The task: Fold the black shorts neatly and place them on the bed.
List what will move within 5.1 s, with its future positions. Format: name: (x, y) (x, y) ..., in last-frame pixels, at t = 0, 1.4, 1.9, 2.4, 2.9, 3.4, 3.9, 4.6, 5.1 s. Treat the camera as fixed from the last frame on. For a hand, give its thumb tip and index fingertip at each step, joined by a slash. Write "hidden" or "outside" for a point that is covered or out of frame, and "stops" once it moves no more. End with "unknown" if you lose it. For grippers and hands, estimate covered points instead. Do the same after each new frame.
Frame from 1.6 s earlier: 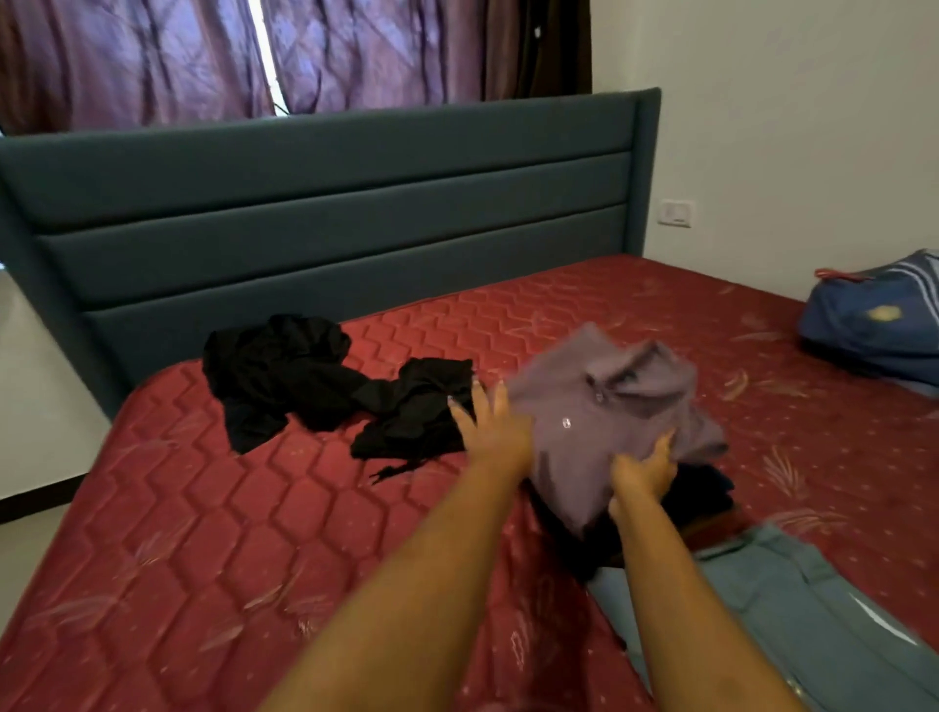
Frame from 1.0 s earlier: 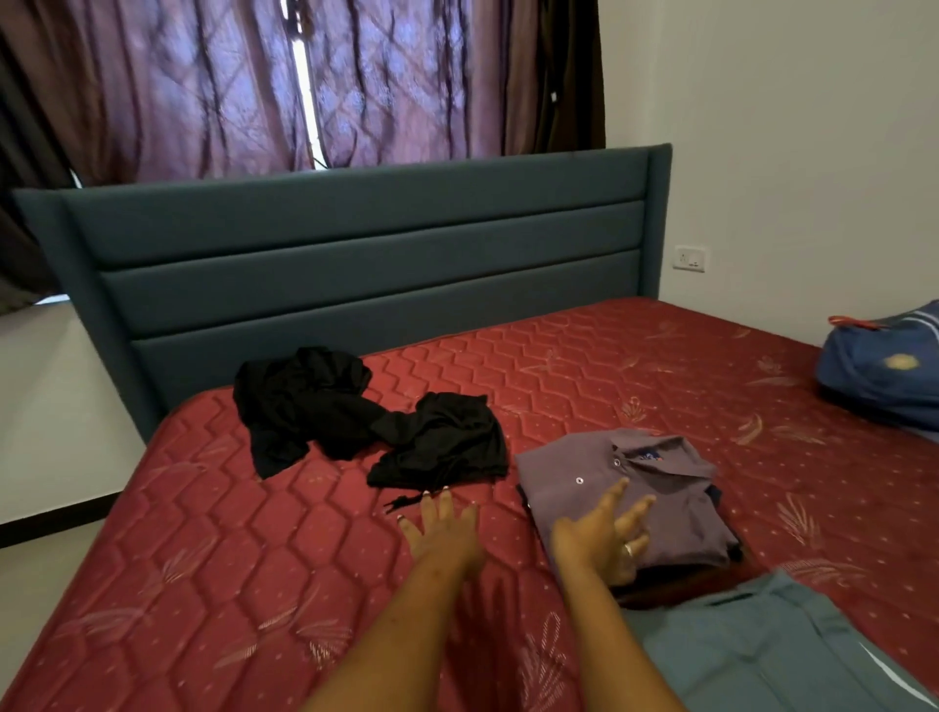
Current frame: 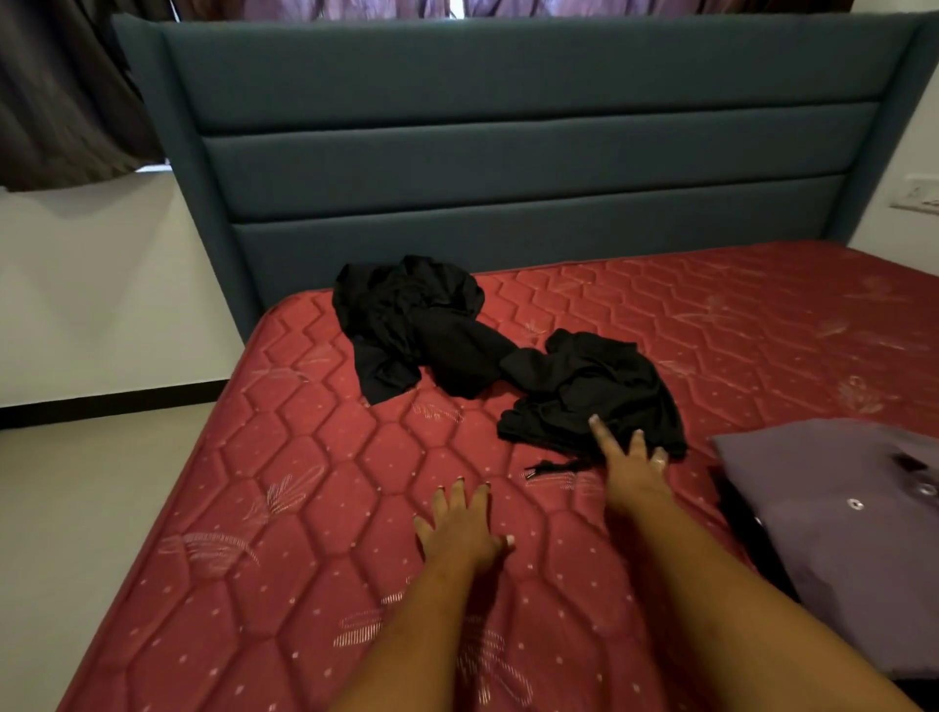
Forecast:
black shorts: (594, 393) (488, 654) outside outside (315, 679) outside outside outside outside
left hand: (509, 534)/(481, 476) (201, 604)/(171, 387) outside outside outside unknown
right hand: (623, 479)/(613, 413) (854, 413)/(726, 355) (585, 620)/(574, 448) (627, 638)/(613, 598) (613, 356)/(666, 345) unknown

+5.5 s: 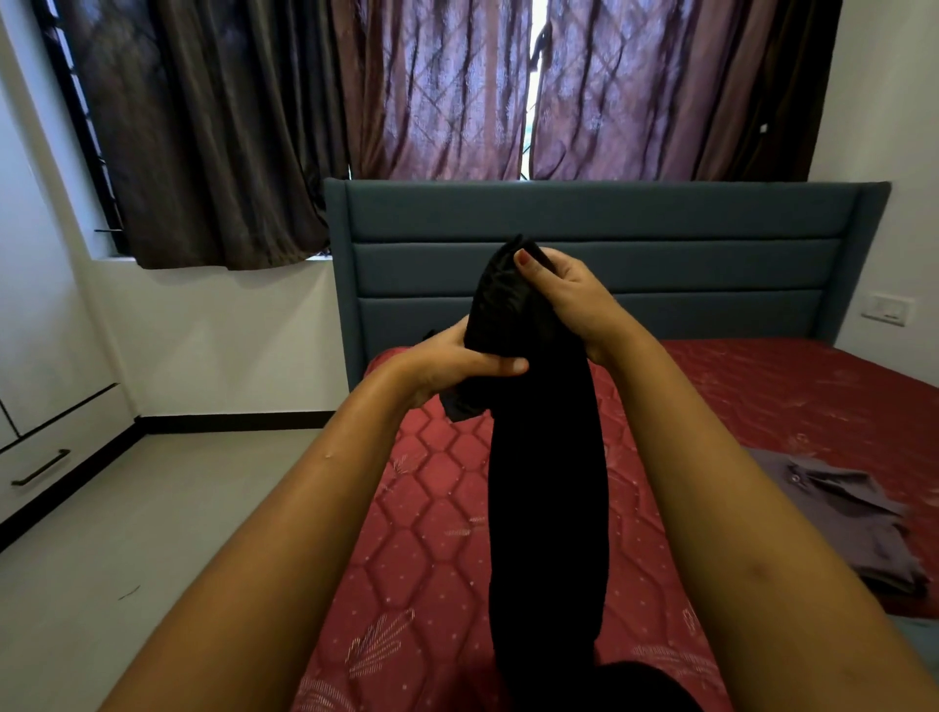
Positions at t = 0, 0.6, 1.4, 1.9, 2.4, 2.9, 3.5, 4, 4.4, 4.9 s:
black shorts: (546, 462) (500, 478) (485, 309) (493, 570) (481, 539) (482, 555) (553, 514) (897, 629) outside outside
left hand: (527, 371)/(525, 334) (431, 341)/(414, 303) (452, 234)/(433, 202) (445, 583)/(449, 534) (438, 482)/(424, 450) (452, 515)/(415, 497) (527, 488)/(507, 443) (788, 571)/(846, 542) (929, 680)/outside outside
right hand: (514, 257)/(500, 261) (554, 316)/(543, 308) (561, 242)/(558, 239) (572, 560)/(554, 560) (541, 492)/(528, 490) (505, 515)/(520, 516) (600, 493)/(601, 477) outside outside outside

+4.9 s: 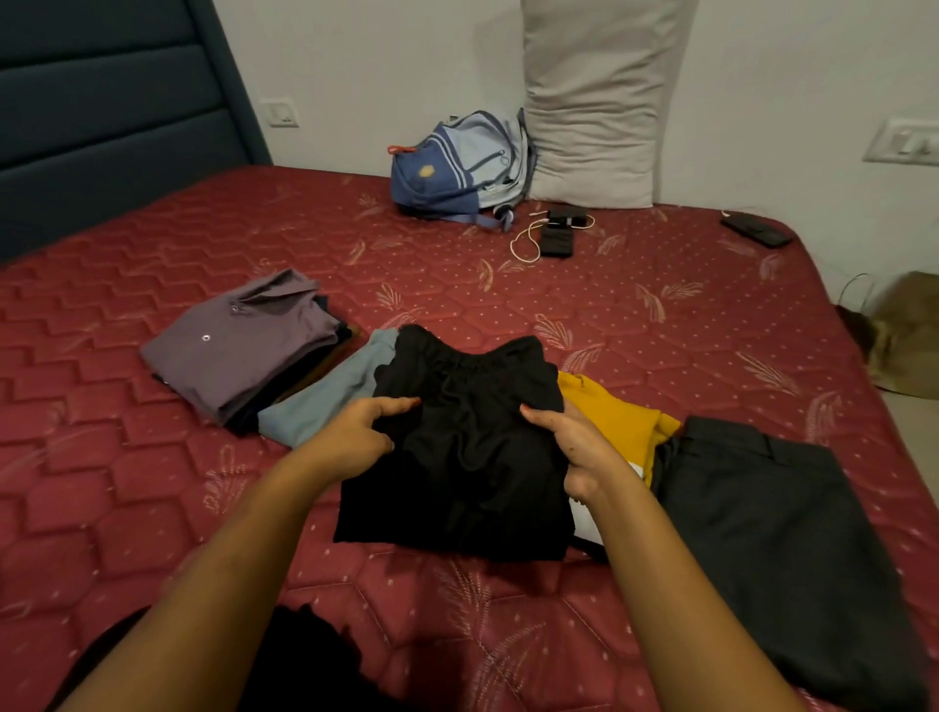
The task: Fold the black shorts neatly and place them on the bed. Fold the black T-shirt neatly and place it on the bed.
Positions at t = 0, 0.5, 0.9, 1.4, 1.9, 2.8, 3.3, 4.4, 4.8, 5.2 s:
black shorts: (462, 448) (404, 494) (158, 466) outside outside outside outside outside outside outside
dark grey folded trousers: (778, 551) (778, 551) (778, 551) hidden hidden (790, 545) (683, 426) (375, 405) (361, 407) (361, 407)
left hand: (382, 442)/(417, 396) (325, 486)/(363, 439) (68, 473)/(115, 424) outside (258, 496)/(256, 486) (695, 561)/(648, 514) (576, 433)/(580, 395) (306, 445)/(300, 414) outside outside
right hand: (512, 411)/(515, 391) (454, 450)/(460, 427) (214, 435)/(241, 395) outside/(24, 609) (291, 443)/(267, 425) (792, 492)/(843, 504) (737, 361)/(785, 354) (424, 393)/(427, 349) (47, 558)/(76, 511) outside/(52, 518)

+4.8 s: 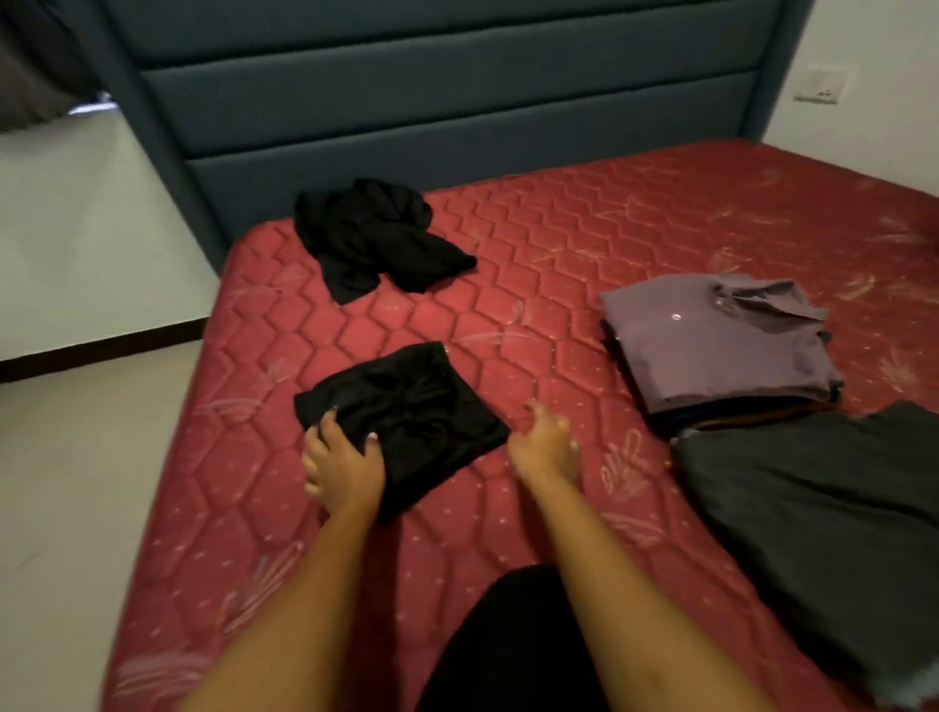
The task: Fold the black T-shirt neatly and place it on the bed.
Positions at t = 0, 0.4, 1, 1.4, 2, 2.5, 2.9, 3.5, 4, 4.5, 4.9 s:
black shorts: (406, 421) (390, 424) (745, 435) outside outside outside outside hidden hidden hidden hidden
black T-shirt with lettering: (421, 258) (421, 258) (421, 258) (421, 258) (421, 258) (421, 258) (421, 258) (421, 258) (421, 258) (389, 274) (306, 391)
left hand: (368, 443)/(325, 420) (371, 438)/(333, 392) (815, 487)/(722, 367) unknown
right hand: (496, 437)/(518, 409) (434, 420)/(497, 399) (904, 456)/outside unknown

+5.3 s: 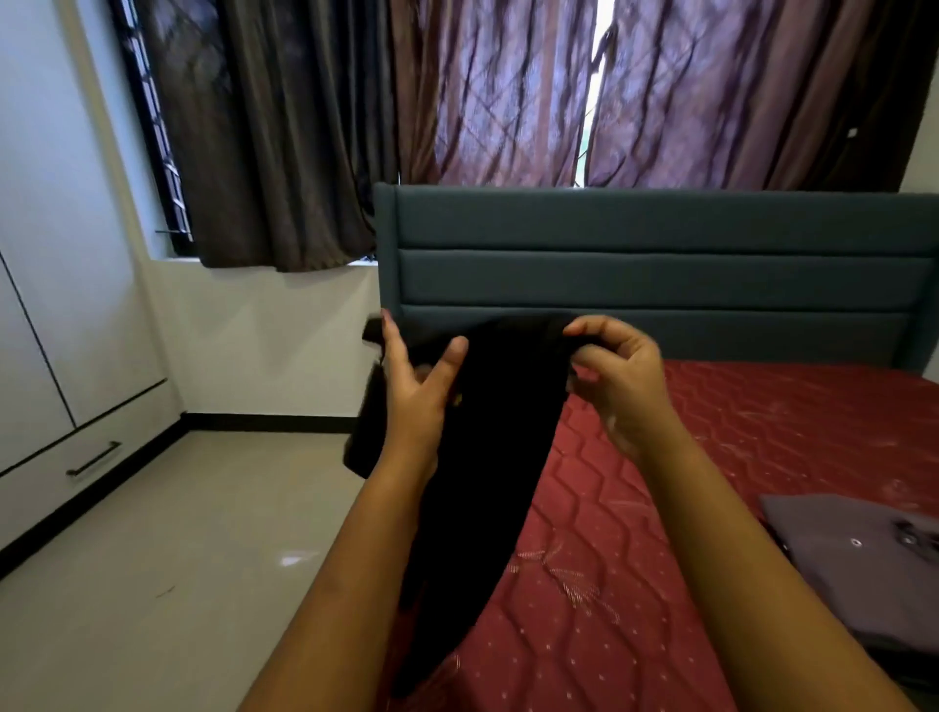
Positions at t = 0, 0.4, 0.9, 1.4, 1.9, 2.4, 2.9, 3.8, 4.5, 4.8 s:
black T-shirt with lettering: (477, 462) (518, 668) outside (498, 650) (502, 569) (492, 417) (547, 366) (492, 582) (484, 635) (477, 645)
left hand: (465, 339)/(395, 307) (509, 661)/(519, 577) (433, 599)/(437, 587) (498, 464)/(498, 458) (409, 387)/(399, 373) (407, 209)/(423, 188) (374, 283)/(394, 269) outside/(514, 698) (406, 699)/(396, 691) (353, 700)/outside
right hand: (567, 361)/(561, 343) (597, 581)/(600, 552) (497, 614)/(495, 587) (490, 471)/(493, 461) (596, 350)/(598, 329) (589, 314)/(582, 278) (594, 324)/(606, 321) (554, 689)/(528, 658) (537, 685)/(516, 674) (604, 619)/(610, 584)

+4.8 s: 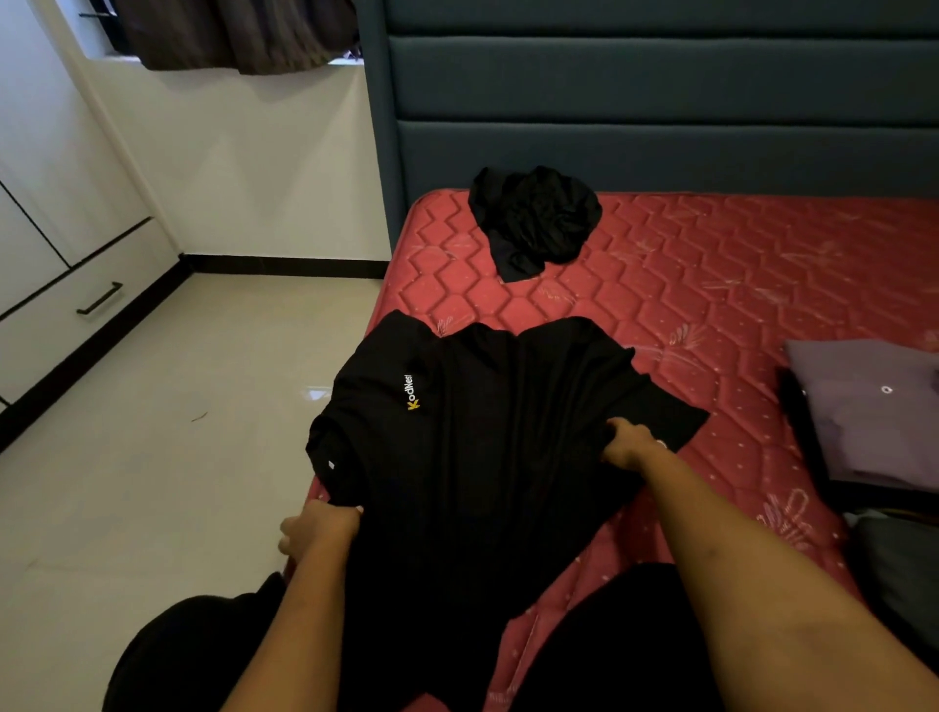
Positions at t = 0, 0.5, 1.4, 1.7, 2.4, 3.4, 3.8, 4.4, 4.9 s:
black T-shirt with lettering: (477, 470) (489, 455) (548, 315) (559, 357) (533, 419) (550, 447) (549, 434) (539, 401) (528, 397)
left hand: (359, 511)/(318, 521) (378, 440)/(387, 452) (251, 184)/(217, 183) (236, 88)/(172, 109) (503, 423)/(480, 384) (360, 497)/(367, 493) (391, 413)/(406, 410) (534, 420)/(517, 383) (510, 386)/(504, 372)
right hand: (601, 453)/(611, 423) (613, 405)/(651, 371) outside outside (685, 444)/(705, 422) (752, 553)/(785, 515) (764, 451)/(751, 431) (699, 422)/(747, 411) (669, 356)/(674, 353)

